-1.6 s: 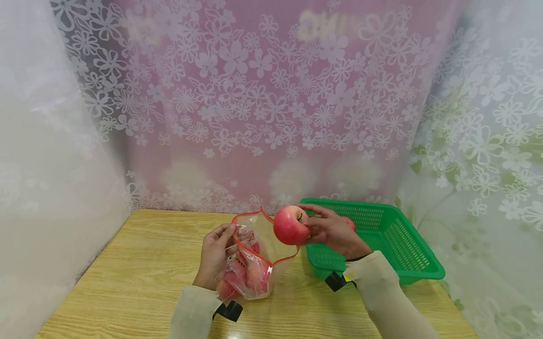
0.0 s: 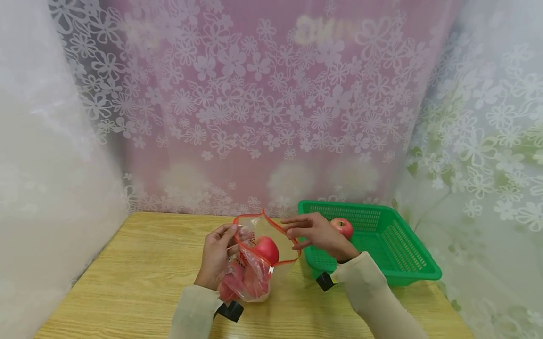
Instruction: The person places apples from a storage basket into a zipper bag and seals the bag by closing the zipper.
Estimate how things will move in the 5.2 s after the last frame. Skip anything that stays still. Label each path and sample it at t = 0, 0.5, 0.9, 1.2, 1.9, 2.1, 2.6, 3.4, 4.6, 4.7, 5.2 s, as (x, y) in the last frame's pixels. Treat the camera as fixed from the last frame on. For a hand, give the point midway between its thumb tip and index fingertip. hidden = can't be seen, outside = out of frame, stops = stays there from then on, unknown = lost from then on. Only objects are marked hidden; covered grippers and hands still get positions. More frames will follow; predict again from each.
right hand: (290, 227) (303, 215) (310, 210) (315, 207) (319, 207) (321, 207) (328, 207) (337, 210) (350, 210) (352, 209) (356, 209)

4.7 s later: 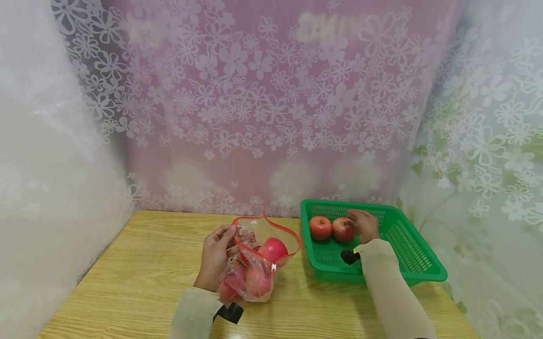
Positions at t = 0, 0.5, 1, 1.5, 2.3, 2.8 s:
right hand: (355, 209) (360, 209) (363, 212) (362, 214) (359, 220) (354, 223)

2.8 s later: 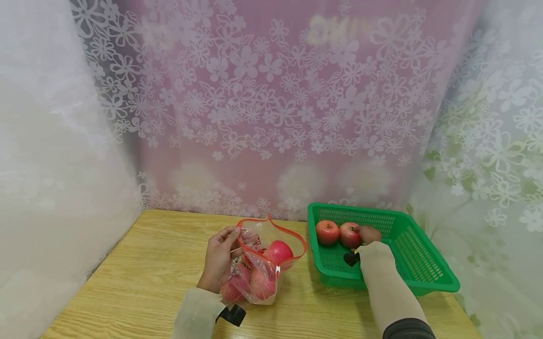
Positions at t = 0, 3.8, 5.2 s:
red apple: (350, 234) (352, 227) (343, 221)
right hand: (362, 228) (362, 224) (357, 214)

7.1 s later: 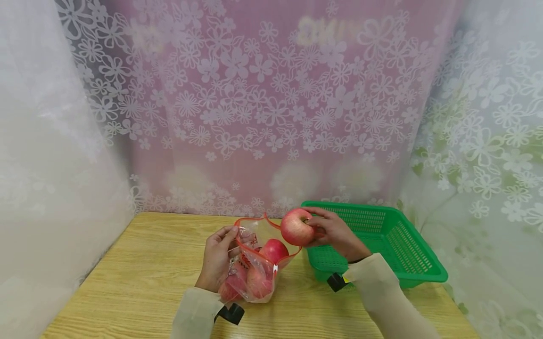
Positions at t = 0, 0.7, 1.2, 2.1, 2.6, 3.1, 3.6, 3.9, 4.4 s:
red apple: (298, 227) (276, 239) (271, 241) (254, 278) stops
right hand: (308, 214) (282, 223) (278, 225) (294, 221) (297, 221) (298, 222) (296, 227) (295, 232) (294, 239)

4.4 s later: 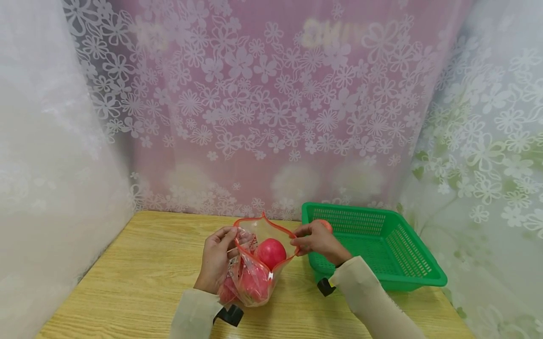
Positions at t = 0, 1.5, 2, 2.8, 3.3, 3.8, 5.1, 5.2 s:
clear zipper bag with red seal: (257, 261) (260, 252) (262, 251) (262, 253) stops
red apple: (271, 253) (271, 246) (259, 237) (252, 249) stops
red apple: (255, 280) (261, 274) (270, 265) (269, 266) (271, 264) stops
left hand: (243, 228) (238, 222) (234, 219) (234, 221) stops
right hand: (295, 240) (298, 224) (300, 209) (298, 210) stops

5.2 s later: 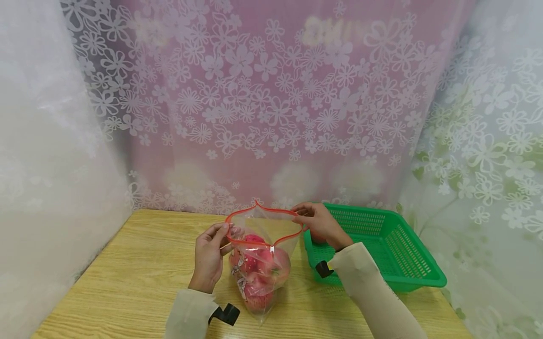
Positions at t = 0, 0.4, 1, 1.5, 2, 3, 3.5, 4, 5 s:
right hand: (297, 214) (299, 207) (314, 199) (326, 200) (337, 205) (343, 216) (340, 218) (332, 226) (331, 227)

